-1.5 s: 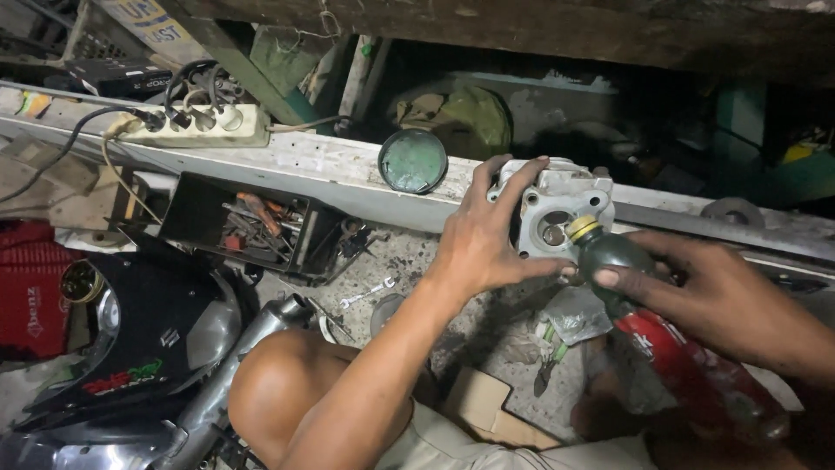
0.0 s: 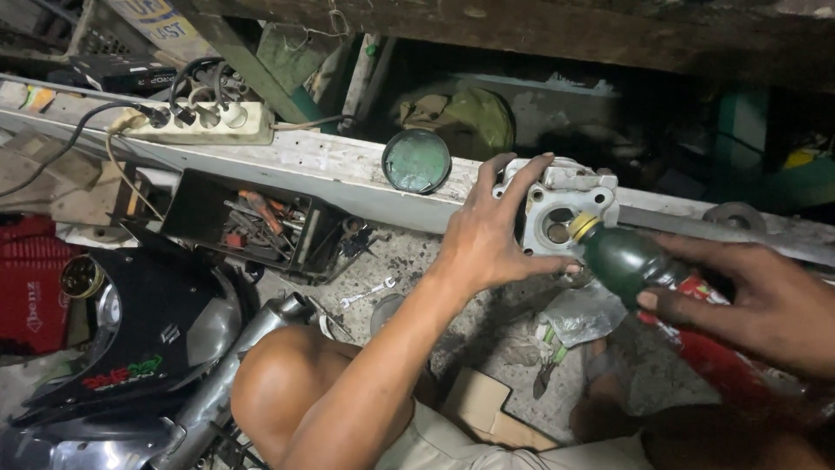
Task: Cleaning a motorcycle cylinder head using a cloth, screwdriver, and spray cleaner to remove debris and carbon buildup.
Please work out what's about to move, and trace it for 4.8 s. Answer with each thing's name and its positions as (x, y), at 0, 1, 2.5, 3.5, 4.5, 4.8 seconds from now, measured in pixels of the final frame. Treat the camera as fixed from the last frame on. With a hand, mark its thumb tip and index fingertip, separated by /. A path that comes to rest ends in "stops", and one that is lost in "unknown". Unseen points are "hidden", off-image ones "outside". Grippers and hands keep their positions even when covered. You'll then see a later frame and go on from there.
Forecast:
plastic bottle with yellow cap and red label: (672, 311) (641, 307) (604, 285) stops
silver motorcycle cylinder head: (561, 213) (563, 215) (576, 210) (576, 205) (571, 210) (570, 210)
left hand: (571, 266)/(547, 158) (573, 267)/(548, 156) (584, 264)/(562, 149) (585, 257)/(558, 151) stops
right hand: (643, 300)/(651, 232) (635, 318)/(674, 256) (534, 289)/(548, 287) (530, 298)/(543, 297) (527, 291)/(541, 288) (526, 290)/(540, 286)

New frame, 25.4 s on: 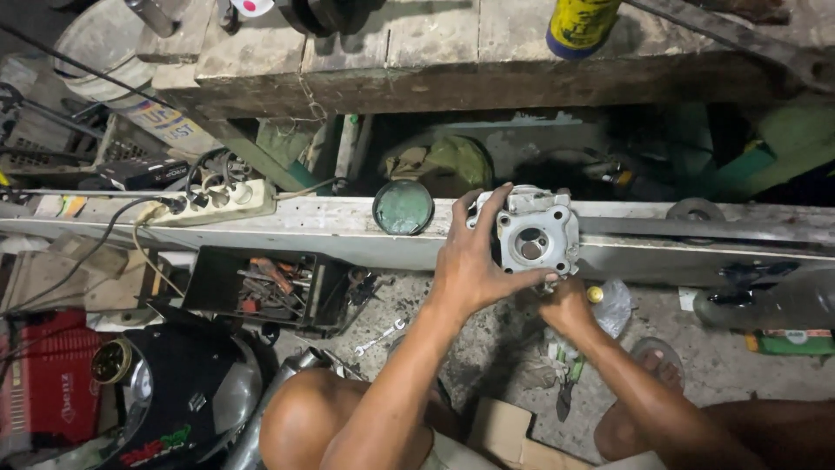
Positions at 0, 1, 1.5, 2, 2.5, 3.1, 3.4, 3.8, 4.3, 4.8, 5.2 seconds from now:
plastic bottle with yellow cap and red label: (594, 296) (584, 304) (697, 253) (612, 252) (608, 260) (601, 254) (604, 264) (602, 274) (614, 277) (610, 277) (600, 285)
right hand: (549, 310)/(555, 292) (578, 331)/(601, 288) (673, 243)/(667, 197) (593, 285)/(599, 225) (590, 290)/(597, 229) (581, 286)/(598, 236) (584, 297)/(587, 231) (585, 308)/(591, 264) (597, 311)/(599, 250) (595, 313)/(597, 251) (585, 322)/(580, 262)

